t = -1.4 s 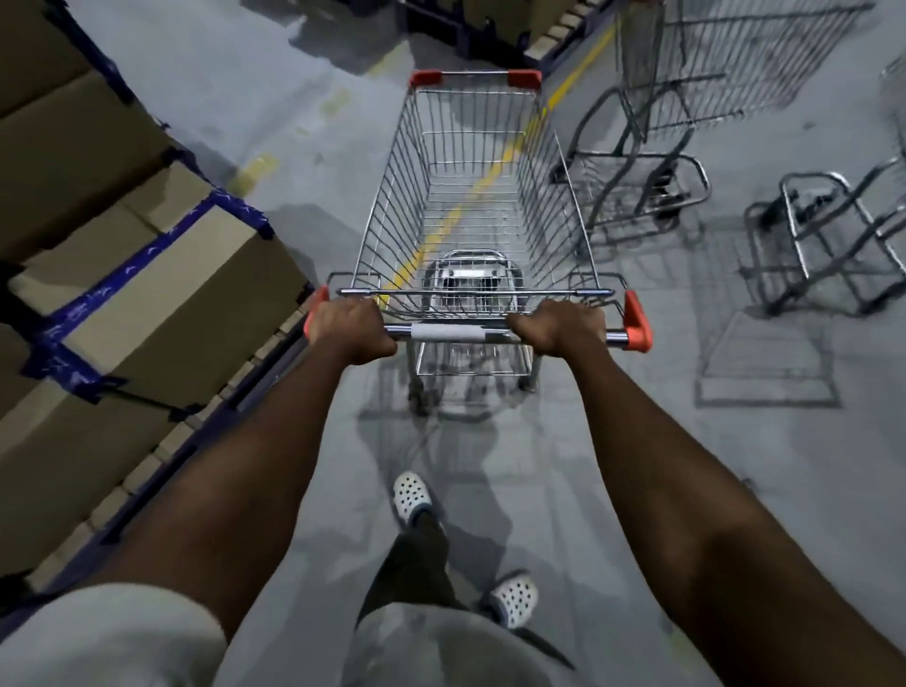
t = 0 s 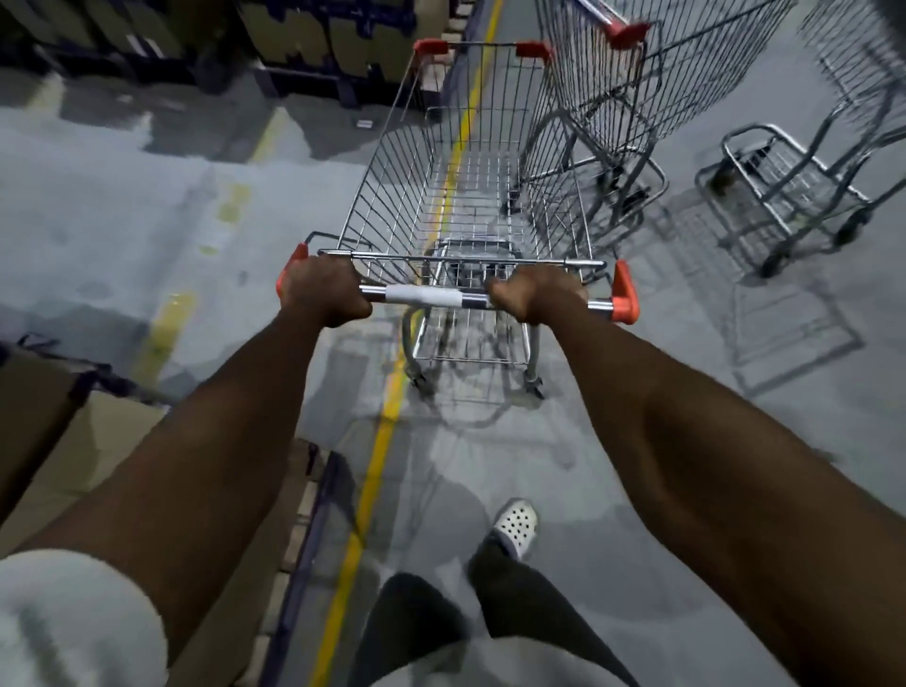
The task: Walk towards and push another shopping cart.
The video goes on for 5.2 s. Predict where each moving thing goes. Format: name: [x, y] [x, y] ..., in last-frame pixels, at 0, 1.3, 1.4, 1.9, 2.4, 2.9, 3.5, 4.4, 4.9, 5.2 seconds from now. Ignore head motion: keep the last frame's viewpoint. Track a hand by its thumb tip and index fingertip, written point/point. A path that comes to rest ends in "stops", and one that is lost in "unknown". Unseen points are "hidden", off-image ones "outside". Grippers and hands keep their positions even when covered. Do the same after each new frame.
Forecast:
metal shopping cart with white handle label: [474, 191] [470, 286] [495, 307] [677, 435] outside outside outside hidden hidden hidden
left hand: [358, 300]/[346, 295] [400, 308]/[380, 295] [418, 324]/[399, 308] [579, 438]/[555, 404] [829, 616]/[800, 551] outside outside unknown
right hand: [485, 278]/[521, 308] [546, 284]/[571, 302] [570, 310]/[594, 331] [788, 485]/[796, 507] outside outside unknown

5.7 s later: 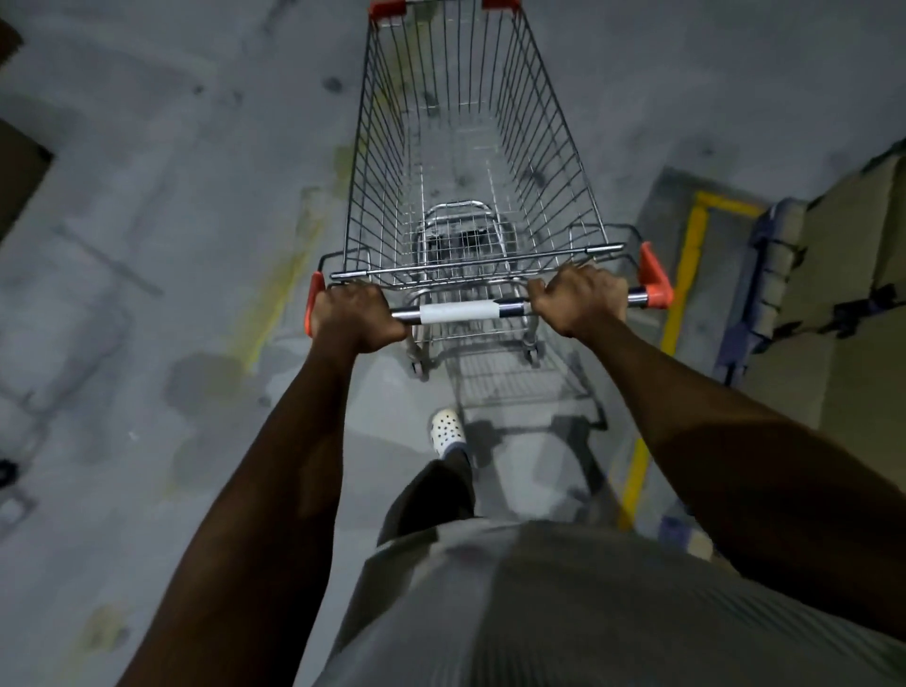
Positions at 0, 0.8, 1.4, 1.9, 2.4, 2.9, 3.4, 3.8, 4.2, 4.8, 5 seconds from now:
metal shopping cart with white handle label: [460, 177] outside outside outside outside outside outside outside outside outside outside
left hand: [405, 324]/[374, 314] [318, 73]/[307, 77] outside outside outside outside outside outside outside outside outside
right hand: [532, 277]/[566, 296] [432, 56]/[456, 94] outside outside outside outside outside outside outside outside outside

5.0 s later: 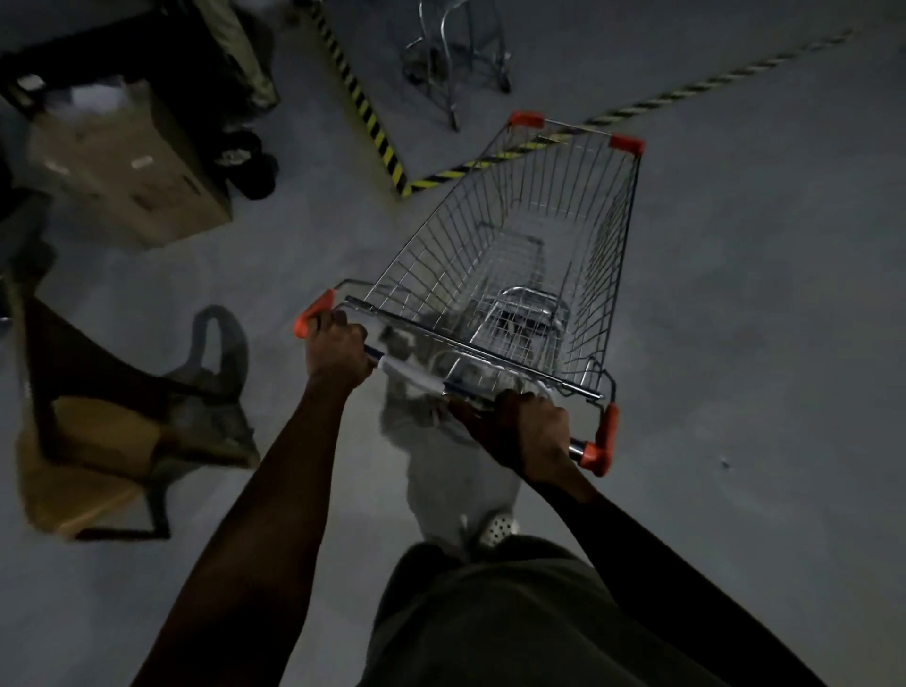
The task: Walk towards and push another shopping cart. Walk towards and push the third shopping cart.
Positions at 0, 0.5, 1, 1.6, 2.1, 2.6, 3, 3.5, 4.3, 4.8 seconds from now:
metal shopping cart with white handle label: [521, 276] [518, 187] [529, 120] [553, 66] [582, 13] outside outside outside outside outside
left hand: [364, 359]/[354, 345] [351, 195]/[347, 178] [379, 69]/[375, 60] outside outside outside outside outside outside outside
right hand: [447, 407]/[504, 419] [416, 192]/[456, 222] [410, 61]/[444, 95] outside outside outside outside outside outside outside

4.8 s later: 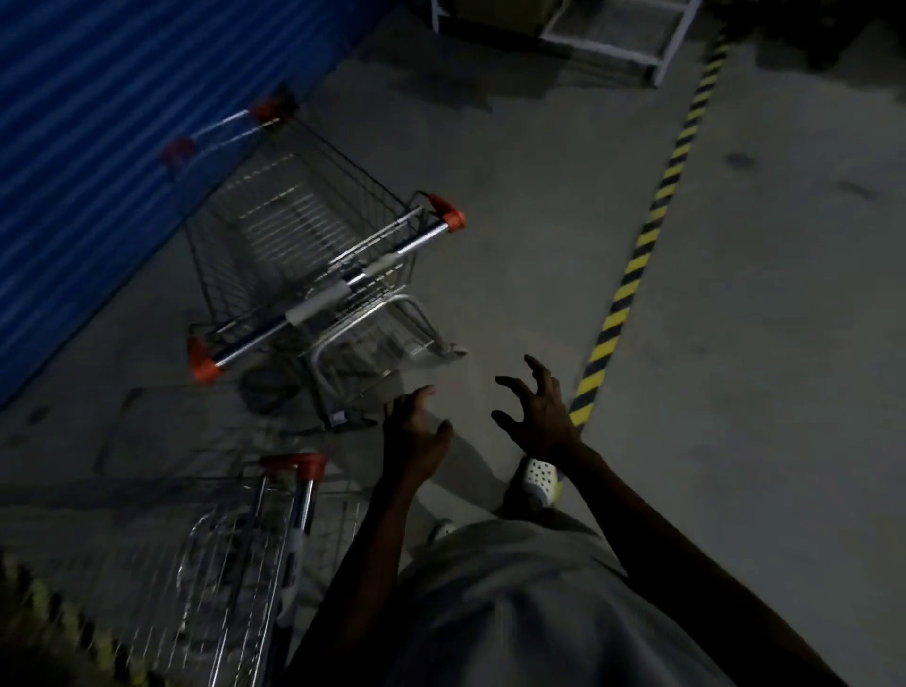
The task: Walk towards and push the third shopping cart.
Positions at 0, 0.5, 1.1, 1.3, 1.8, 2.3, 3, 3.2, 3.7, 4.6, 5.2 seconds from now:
left hand: [446, 424]/[434, 391] [498, 460]/[499, 444] [674, 415]/[685, 411] [759, 433]/[766, 434] outside outside outside outside outside unknown
right hand: [494, 413]/[501, 377] [571, 453]/[584, 429] [772, 413]/[761, 408] [853, 447]/[837, 445] outside outside outside outside outside unknown

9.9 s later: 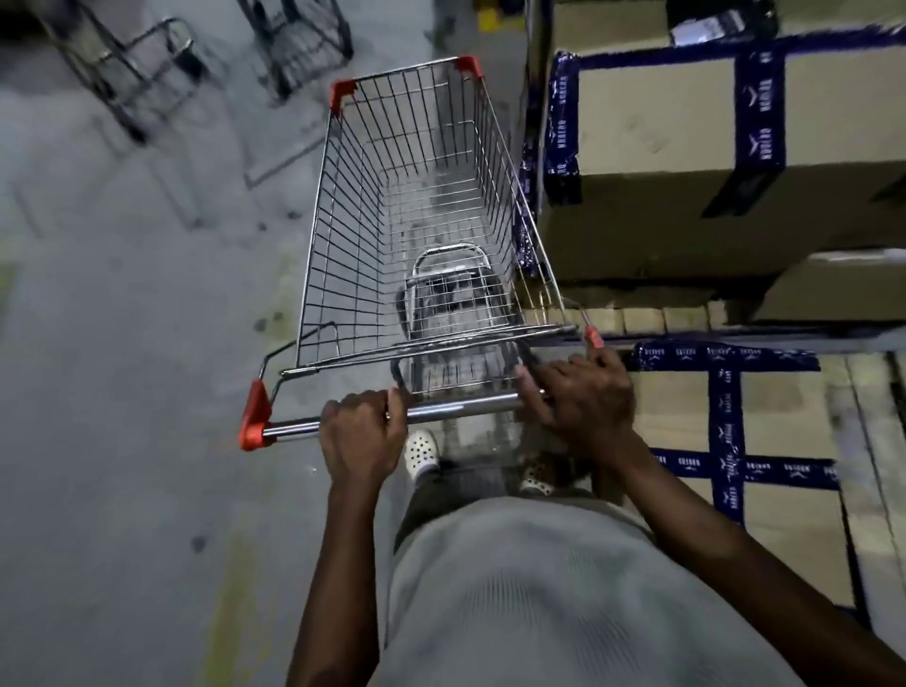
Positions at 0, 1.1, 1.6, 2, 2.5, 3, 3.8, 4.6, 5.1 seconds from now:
metal shopping cart with plain chrome handle: [429, 241] [333, 199] [295, 190] [243, 159] [153, 175] [68, 219] outside outside outside
left hand: [392, 390]/[384, 421] [247, 292]/[249, 329] [185, 269]/[174, 296] [138, 191]/[114, 228] [84, 135]/[81, 177] outside outside outside outside
right hand: [527, 361]/[547, 377] [285, 304]/[348, 276] [195, 227]/[279, 250] [149, 164]/[219, 167] [89, 113]/[160, 108] outside/[52, 111] outside outside outside

